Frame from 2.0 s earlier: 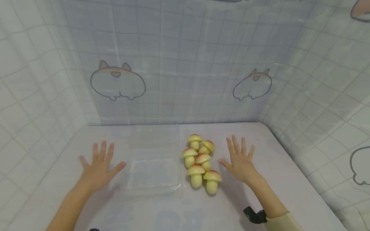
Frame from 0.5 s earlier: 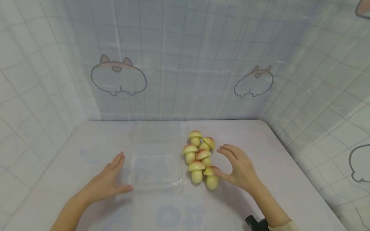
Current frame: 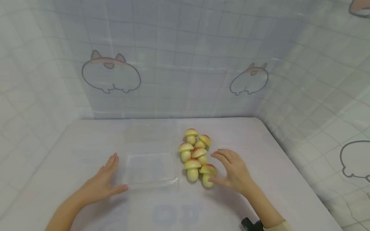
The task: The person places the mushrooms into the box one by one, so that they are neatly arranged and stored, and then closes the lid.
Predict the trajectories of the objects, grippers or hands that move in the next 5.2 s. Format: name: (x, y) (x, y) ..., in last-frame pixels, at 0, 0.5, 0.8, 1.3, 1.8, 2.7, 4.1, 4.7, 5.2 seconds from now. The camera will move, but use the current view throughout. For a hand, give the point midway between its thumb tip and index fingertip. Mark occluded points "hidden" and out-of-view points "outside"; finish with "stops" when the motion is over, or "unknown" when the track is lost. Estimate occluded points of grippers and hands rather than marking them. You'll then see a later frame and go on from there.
yellow toy mushroom with red-tipped cap: (208, 175) (208, 175) (208, 175) (208, 174) (208, 164) (197, 151) (169, 139) (157, 138) (141, 141)
right hand: (206, 169) (204, 176) (203, 179) (203, 176) (206, 166) (194, 152) (163, 141) (151, 140) (134, 144)

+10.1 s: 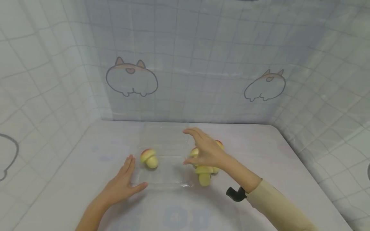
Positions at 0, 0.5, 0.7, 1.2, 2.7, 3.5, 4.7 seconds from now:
yellow toy mushroom with red-tipped cap: (204, 175) (204, 175) (204, 175) (204, 175) (204, 175) (209, 167) (209, 149)
right hand: (178, 148) (191, 151) (194, 153) (202, 156) (199, 178) (203, 169) (204, 151)

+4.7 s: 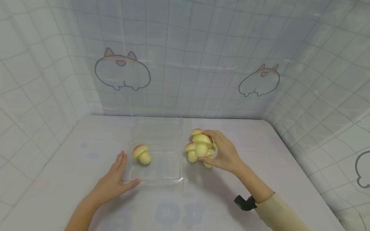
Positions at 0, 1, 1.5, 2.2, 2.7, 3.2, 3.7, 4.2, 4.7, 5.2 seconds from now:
yellow toy mushroom with red-tipped cap: (201, 145) (196, 138) (189, 136) (187, 134) (180, 133) (167, 139) (156, 144) (144, 153) (142, 160) (144, 166)
right hand: (197, 147) (190, 140) (184, 137) (182, 136) (175, 134) (161, 140) (151, 145) (139, 153) (136, 163) (137, 168)

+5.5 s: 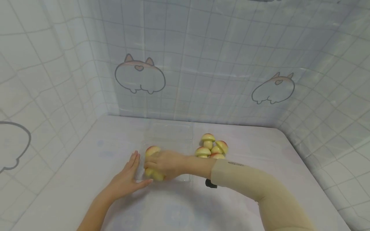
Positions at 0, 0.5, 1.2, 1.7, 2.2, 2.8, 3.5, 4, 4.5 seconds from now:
right hand: (148, 175) (145, 178) (141, 175) (146, 171) (151, 162) (156, 156) (174, 148) (183, 147) unknown

